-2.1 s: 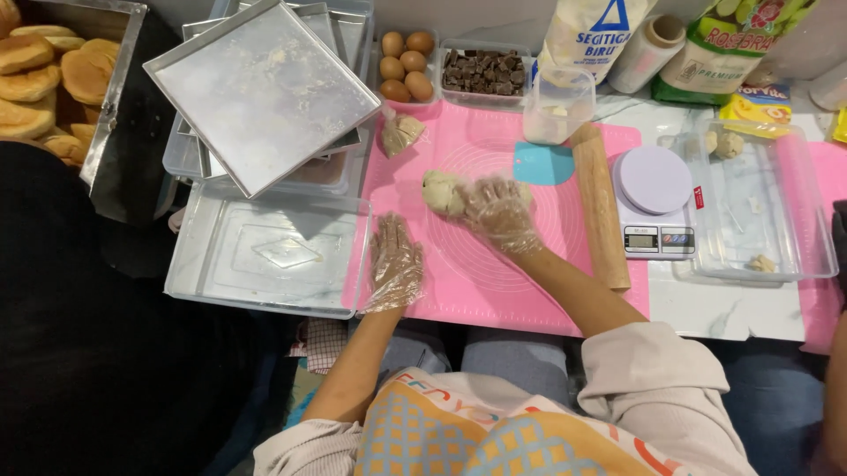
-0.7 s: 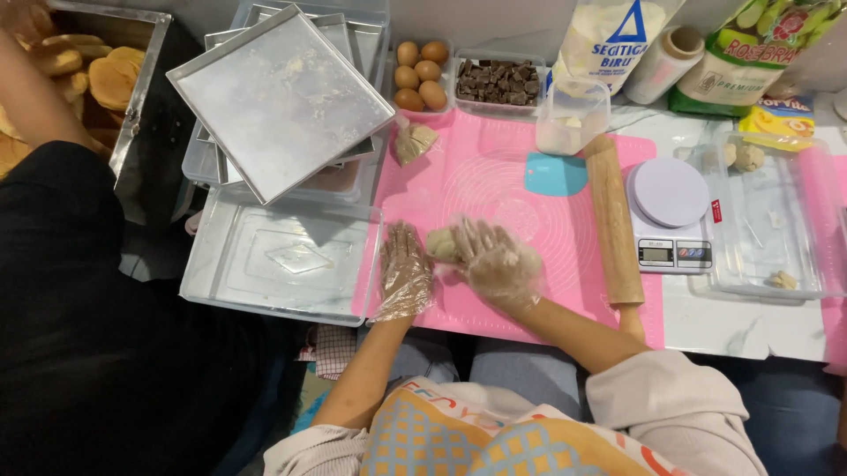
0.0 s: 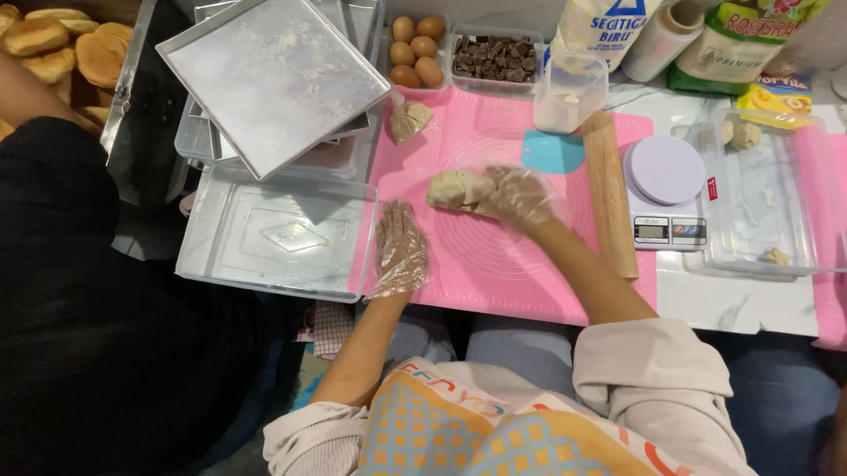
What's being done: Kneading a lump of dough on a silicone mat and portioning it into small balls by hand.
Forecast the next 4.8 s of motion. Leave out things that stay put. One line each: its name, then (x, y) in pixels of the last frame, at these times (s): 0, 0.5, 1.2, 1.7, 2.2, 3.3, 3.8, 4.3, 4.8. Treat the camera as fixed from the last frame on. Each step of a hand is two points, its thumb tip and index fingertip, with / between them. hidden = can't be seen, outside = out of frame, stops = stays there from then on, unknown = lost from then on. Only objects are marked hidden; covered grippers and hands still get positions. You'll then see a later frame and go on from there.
large lump of dough: (476, 194) (475, 190) (467, 207) (470, 176) (487, 174) (500, 165) (501, 167) (493, 209) (493, 209)
left hand: (424, 234)/(405, 205) (422, 235)/(404, 205) (416, 235)/(398, 207) (416, 235)/(395, 207) (432, 218)/(409, 191) stops
right hand: (474, 193)/(488, 168) (465, 199)/(485, 174) (460, 229)/(467, 184) (472, 194)/(476, 157) (472, 197)/(486, 158) (475, 177)/(474, 150) (470, 201)/(457, 163) (564, 114)/(575, 93) (554, 100)/(560, 99)

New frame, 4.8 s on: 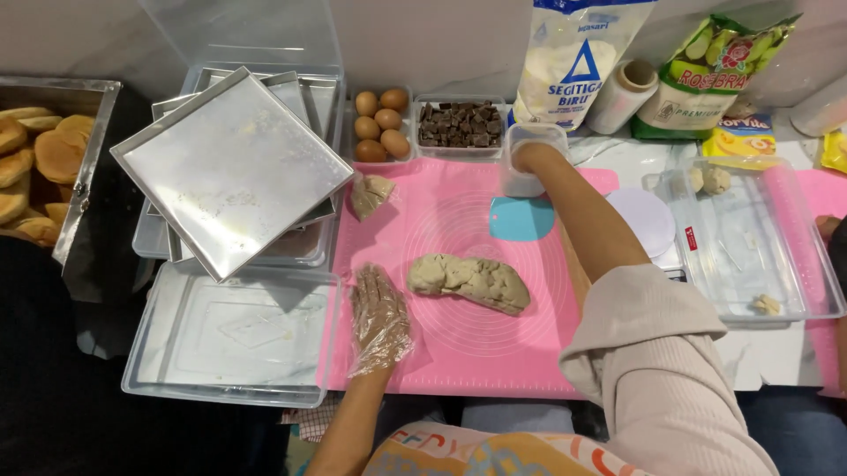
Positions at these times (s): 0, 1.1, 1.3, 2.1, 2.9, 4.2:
large lump of dough: (468, 280) (468, 280) (468, 280) (461, 254) (454, 281) (457, 261)
left hand: (400, 295)/(377, 270) (401, 297)/(379, 274) (402, 300)/(379, 275) (399, 299)/(376, 273) (408, 287)/(384, 259) (441, 239)/(428, 243)
right hand: (520, 162)/(526, 160) (472, 250)/(469, 241) (509, 254)/(512, 241) (440, 279)/(451, 260) (499, 268)/(496, 246) (443, 292)/(460, 261)

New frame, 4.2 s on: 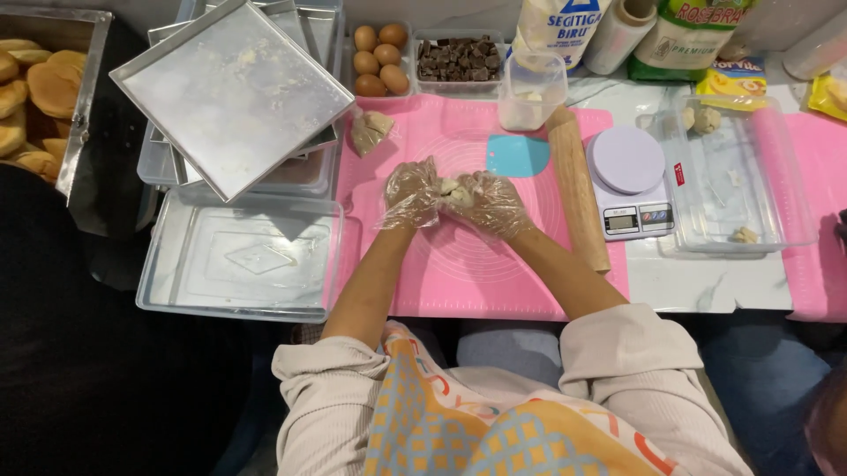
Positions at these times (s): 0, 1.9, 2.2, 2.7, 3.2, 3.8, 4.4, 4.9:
blue plastic dough scraper: (517, 155) (517, 155) (517, 155) (517, 155) (517, 155) (515, 157) (533, 158) (544, 209)
left hand: (437, 176)/(425, 181) (482, 227)/(484, 215) (420, 218)/(423, 213) (418, 217)/(423, 213) (416, 217)/(420, 213) (415, 219)/(418, 215) (441, 216)/(434, 200) (469, 226)/(491, 184)
right hand: (439, 216)/(456, 189) (683, 234)/(683, 241) (662, 237)/(661, 234) (652, 225)/(655, 232) (683, 193)/(672, 190) (525, 182)/(535, 148) (528, 163)/(539, 147) (553, 206)/(571, 194)

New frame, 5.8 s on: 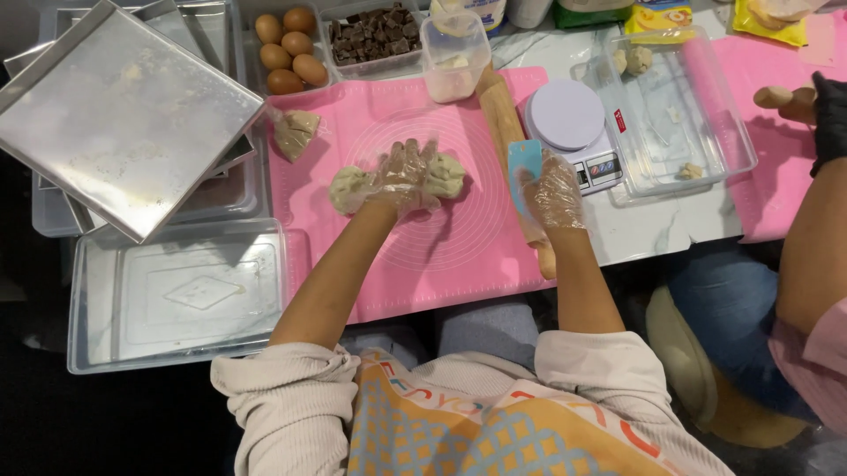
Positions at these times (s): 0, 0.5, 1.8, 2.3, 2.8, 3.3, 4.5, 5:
blue plastic dough scraper: (527, 176) (466, 157) (449, 162) (446, 157) (467, 163) (475, 169) (480, 242) (486, 240)
left hand: (435, 210)/(433, 140) (439, 206)/(431, 162) (439, 194)/(431, 163) (438, 191)/(431, 172) (435, 187)/(425, 169) (439, 194)/(424, 165) (438, 198)/(427, 172) (435, 201)/(423, 167)
right hand: (521, 167)/(536, 155) (464, 150)/(475, 135) (445, 169)/(456, 151) (436, 158)/(452, 140) (464, 149)/(483, 138) (466, 156)/(489, 140) (471, 235)/(472, 211) (479, 201)/(465, 158)

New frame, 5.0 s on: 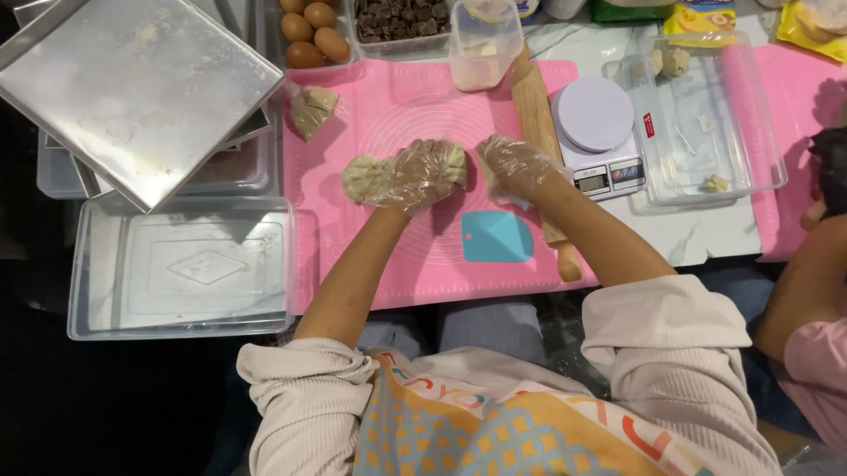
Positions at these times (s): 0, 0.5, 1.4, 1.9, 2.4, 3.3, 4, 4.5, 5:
large lump of dough: (404, 173) (404, 174) (402, 176) (403, 176) (391, 142) (394, 148) stops
blue plastic dough scraper: (496, 237) (496, 237) (496, 237) (496, 237) (496, 237) (492, 239) (525, 187) (523, 176) (495, 180)
small portion of dough: (492, 172) (588, 104) (603, 112) (603, 112) (604, 110) (477, 195) (476, 194) (472, 207) (474, 206)
left hand: (446, 192)/(437, 156) (455, 188)/(439, 144) (458, 191)/(443, 156) (456, 191)/(442, 157) (440, 125)/(406, 106) (451, 192)/(445, 177) (463, 194)/(478, 181) (484, 229)/(466, 204) (482, 215)/(472, 200)
right hand: (492, 196)/(481, 151) (576, 110)/(568, 106) (645, 206)/(639, 219) (665, 158)/(656, 175) (592, 102)/(618, 96) (491, 266)/(496, 216) (516, 199)/(510, 181) (516, 171)/(510, 158) (496, 173)/(500, 164)

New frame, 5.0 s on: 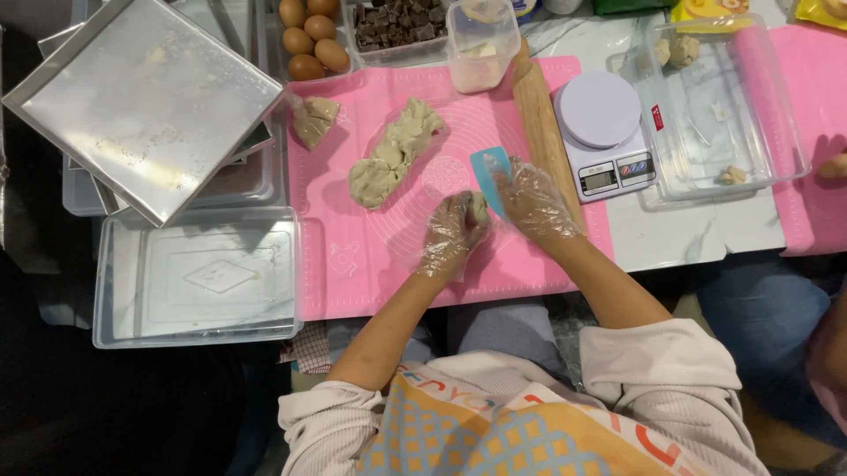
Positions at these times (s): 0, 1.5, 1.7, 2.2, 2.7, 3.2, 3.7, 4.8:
blue plastic dough scraper: (496, 181) (485, 150) stops
small portion of dough: (475, 208) (442, 205) (440, 205) (456, 198) (465, 192) (611, 100) stops
left hand: (484, 216)/(474, 202) (467, 221)/(445, 196) (469, 222)/(445, 195) (466, 216)/(453, 189) (456, 198)/(449, 186) (439, 225)/(437, 207) (433, 225)/(430, 221) (433, 224)/(428, 221)
right hand: (496, 174)/(501, 165) (479, 156)/(496, 127) (489, 153)/(511, 107) (457, 211)/(454, 182) (457, 207)/(458, 178) (597, 111)/(614, 84) (578, 145)/(589, 131) (488, 232)/(493, 230)

